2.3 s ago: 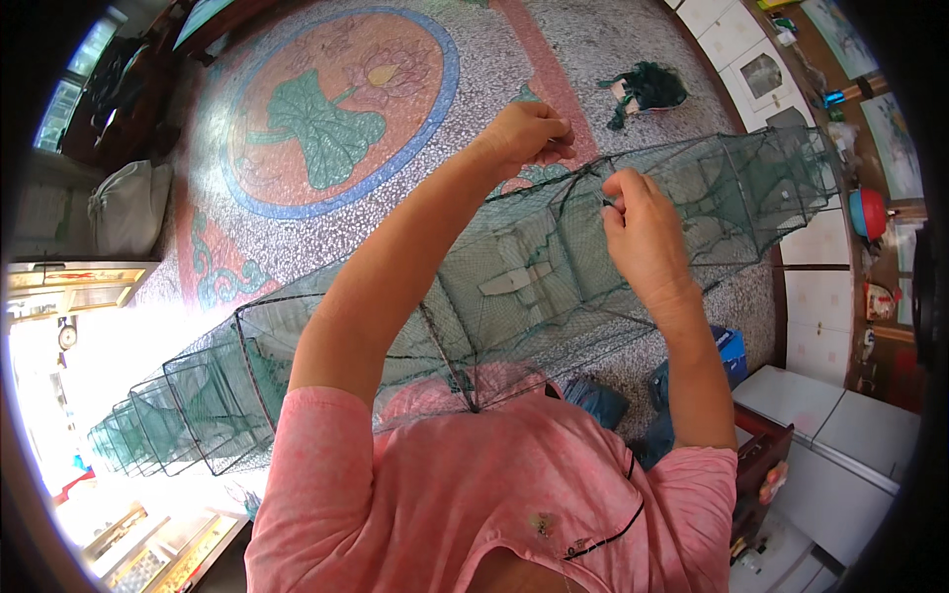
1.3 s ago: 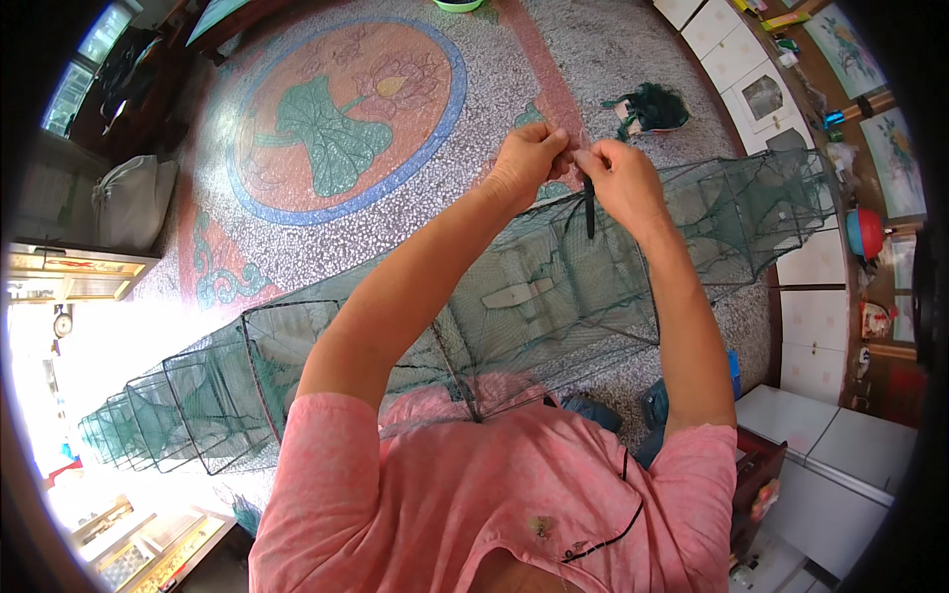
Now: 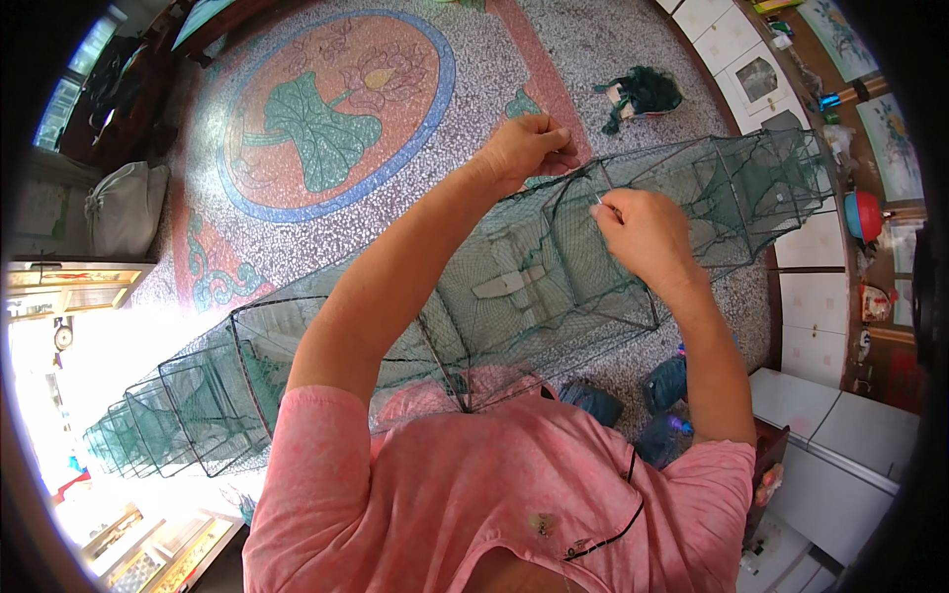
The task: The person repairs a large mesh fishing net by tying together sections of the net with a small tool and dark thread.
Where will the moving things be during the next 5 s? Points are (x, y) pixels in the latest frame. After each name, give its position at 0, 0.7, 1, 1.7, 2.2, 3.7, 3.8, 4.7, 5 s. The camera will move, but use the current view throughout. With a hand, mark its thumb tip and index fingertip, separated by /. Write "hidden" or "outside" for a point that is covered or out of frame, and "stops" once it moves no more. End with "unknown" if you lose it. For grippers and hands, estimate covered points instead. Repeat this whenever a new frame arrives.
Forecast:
dark green netting needle with thread: (605, 205) (594, 220) (588, 201) (776, 56) (616, 201) (630, 98) (702, 69) (643, 176) (633, 170)
left hand: (568, 128)/(571, 143) (579, 147)/(577, 154) (582, 123)/(580, 132) (604, 156)/(604, 163) (577, 131)/(580, 139) (584, 143)/(588, 150) (595, 148)/(598, 152) (578, 146)/(581, 152) (584, 155)/(585, 159)
right hand: (600, 208)/(614, 219) (585, 182)/(599, 192) (578, 151)/(590, 160) unknown

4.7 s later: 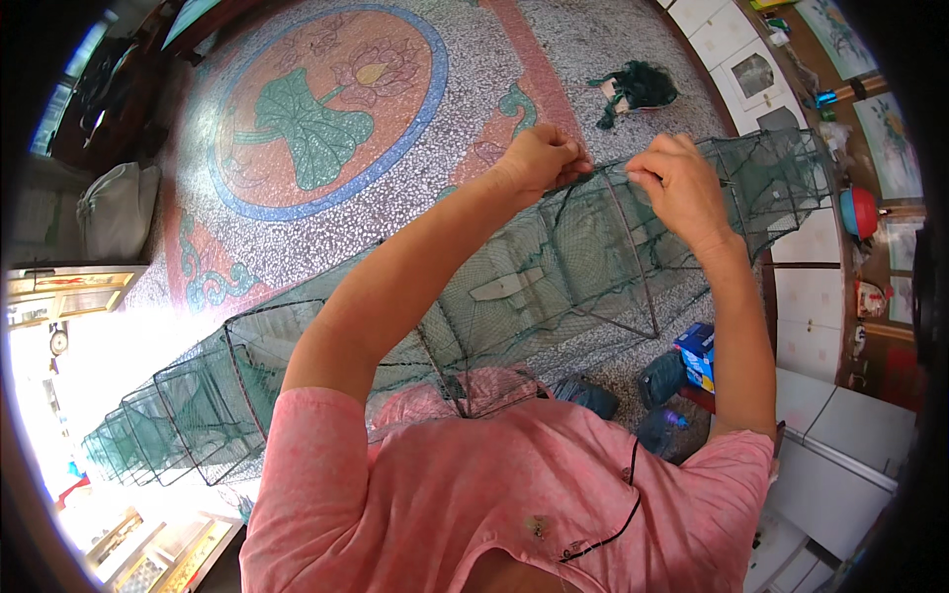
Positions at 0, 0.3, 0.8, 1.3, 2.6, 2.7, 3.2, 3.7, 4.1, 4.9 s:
dark green netting needle with thread: (644, 178) (634, 172) (573, 195) (728, 121) (632, 226) (630, 224) (616, 175) (599, 126) (579, 164) (734, 135)
long green mesh fishing net trap: (497, 299) (493, 299) (493, 301) (494, 302) (547, 294) (546, 294) (529, 286) (521, 281) (521, 280) (539, 278)
left hand: (577, 146)/(580, 152) (582, 155)/(584, 159) (586, 157)/(590, 154) (603, 154)/(607, 158) (602, 210)/(605, 200) (606, 211)/(608, 198) (593, 204)/(594, 192) (596, 206)/(594, 192) (598, 203)/(593, 194) (595, 206)/(574, 151)
right hand: (636, 171)/(638, 168) (621, 175)/(626, 165) (561, 147)/(574, 148) (725, 11)/(717, 36) (623, 297)/(619, 290) (621, 295)/(618, 290) (649, 100)/(638, 97) (583, 149)/(582, 142) (563, 190)/(565, 177) (765, 86)/(742, 78)

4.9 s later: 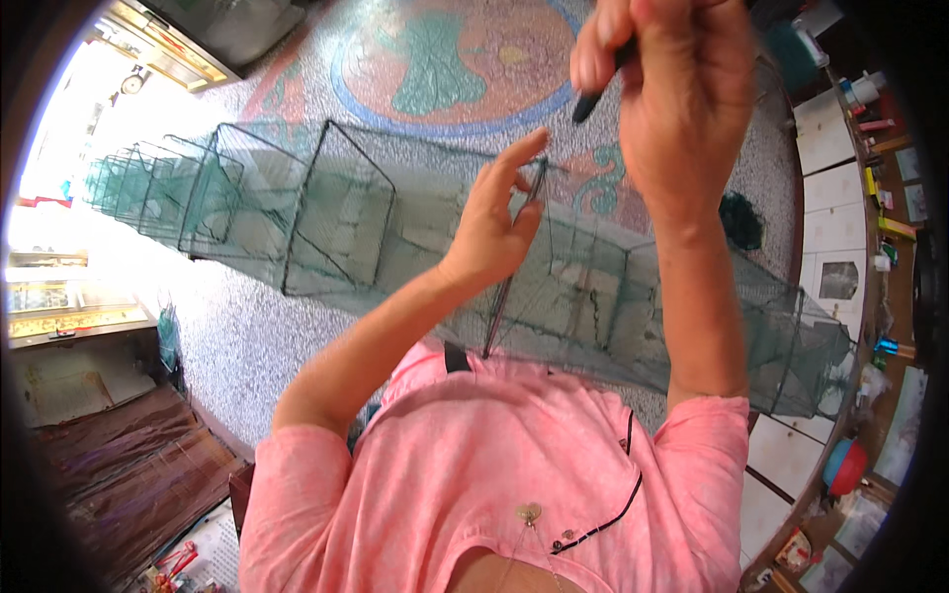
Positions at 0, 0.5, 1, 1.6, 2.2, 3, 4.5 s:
dark green netting needle with thread: (602, 82) (623, 65) (594, 172) (553, 170) (572, 182) (600, 199) (862, 251)
left hand: (536, 214)/(535, 144) (536, 206)/(542, 164) (542, 202)/(529, 174) (545, 196)/(523, 176) (547, 205)/(548, 140) (537, 215)/(526, 189) (537, 216)/(543, 184)
right hand: (651, 9)/(635, 14) (551, 3)/(581, 8) (583, 169)/(588, 168) (527, 166)/(538, 162) (519, 10)/(541, 27) (592, 194)/(592, 190) unknown

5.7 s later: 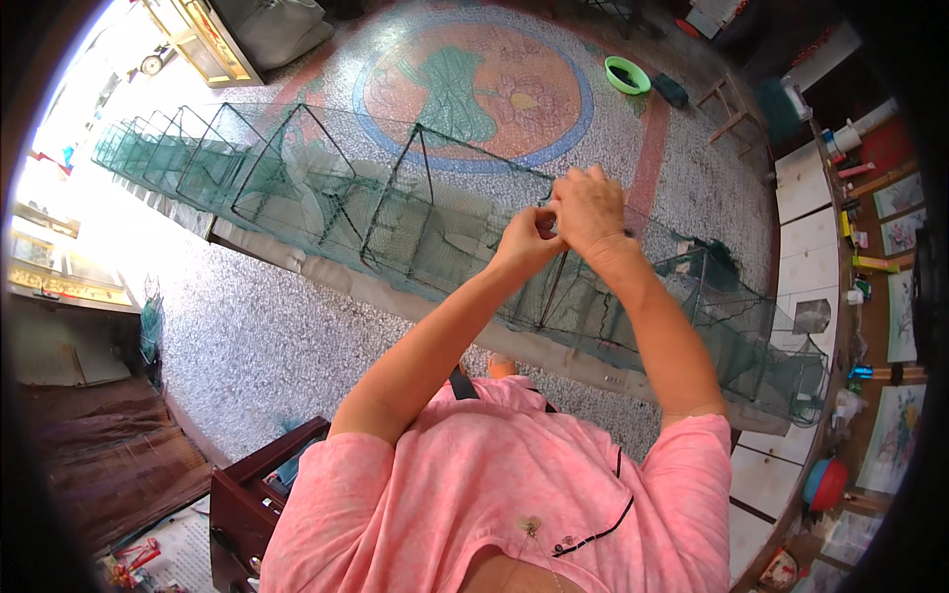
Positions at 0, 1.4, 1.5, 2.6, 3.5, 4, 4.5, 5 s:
dark green netting needle with thread: hidden (606, 220) (605, 220) (731, 206) (559, 251) (637, 257) (625, 229) (603, 235)
long green mesh fishing net trap: (472, 234) (468, 235) (467, 235) (474, 237) (470, 240) (452, 241) (476, 242) (469, 234)
left hand: (578, 236)/(558, 219) (566, 246)/(552, 218) (566, 247)/(551, 217) (573, 242)/(584, 213) (534, 273)/(536, 262) (546, 280)/(559, 276) (549, 274)/(550, 258) (552, 277)/(539, 225)
right hand: (547, 197)/(558, 195) (595, 218)/(599, 216) (593, 218)/(598, 216) (777, 148)/(744, 135) (545, 254)/(560, 253) (631, 206)/(623, 216) (608, 222)/(608, 219) (580, 230)/(585, 221)

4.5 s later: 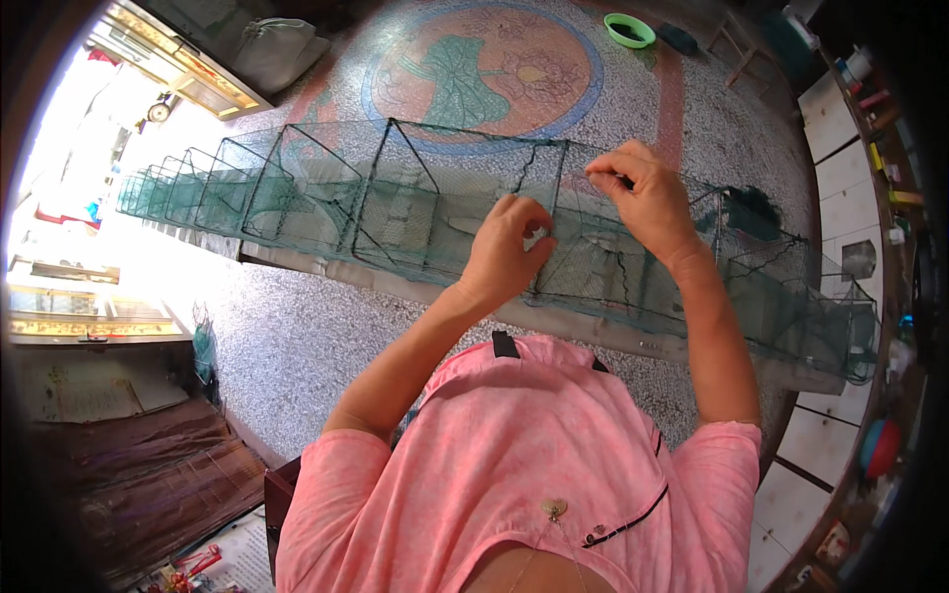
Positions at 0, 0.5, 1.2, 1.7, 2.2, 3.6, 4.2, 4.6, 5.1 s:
dark green netting needle with thread: (620, 179) (602, 191) hidden hidden hidden hidden (615, 172) (599, 204) (569, 203)
long green mesh fishing net trap: (467, 219) (467, 213) (462, 213) (459, 209) (468, 196) (457, 213) (465, 206) stops
left hand: (550, 241)/(546, 223) (556, 244)/(539, 193) (561, 244)/(539, 190) (555, 241)/(528, 188) (556, 229)/(551, 185) (572, 229)/(547, 172) (556, 232)/(543, 216) stops
right hand: (599, 176)/(599, 173) (577, 190)/(580, 180) (496, 161)/(508, 157) (422, 80)/(438, 74) (610, 99)/(612, 100) (476, 91)/(476, 93) (596, 167)/(593, 162) (592, 204)/(594, 202) (543, 201)/(546, 194)

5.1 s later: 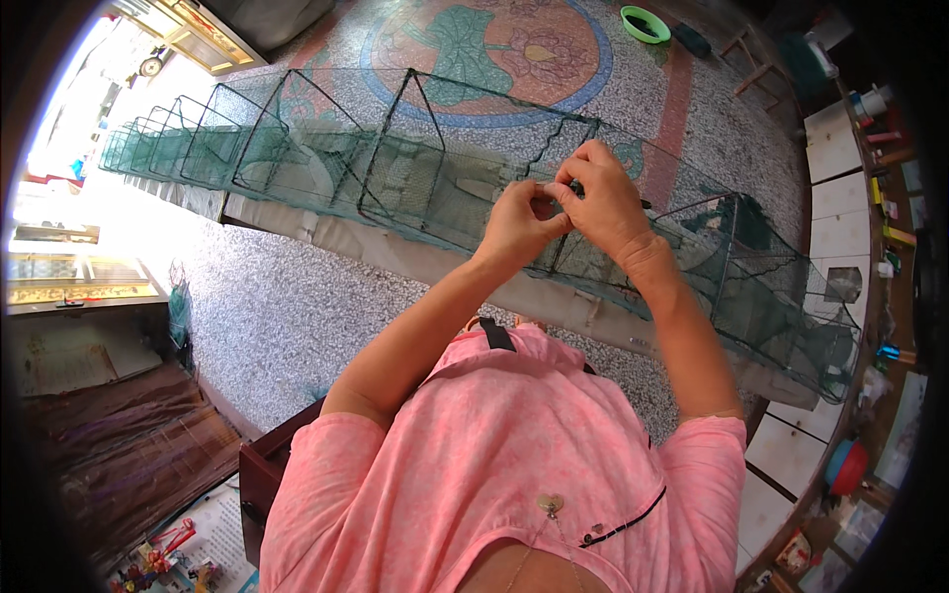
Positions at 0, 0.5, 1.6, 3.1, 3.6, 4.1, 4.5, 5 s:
dark green netting needle with thread: (584, 191) hidden (624, 218) hidden (873, 363) (676, 224) (627, 225) (579, 215)
long green mesh fishing net trap: (474, 178) (480, 178) (472, 188) (470, 185) (474, 192) (471, 205) (476, 205) (474, 197)
left hand: (571, 218)/(555, 201) (572, 222)/(573, 173) (566, 234)/(554, 214) (566, 228)/(542, 196) (578, 222)/(566, 179) (543, 273)/(550, 266) (552, 262)/(558, 265) (560, 246)/(558, 241)
right hand: (557, 186)/(562, 179) (555, 68)/(569, 63) (628, 221)/(630, 213) (444, 101)/(450, 101) unknown

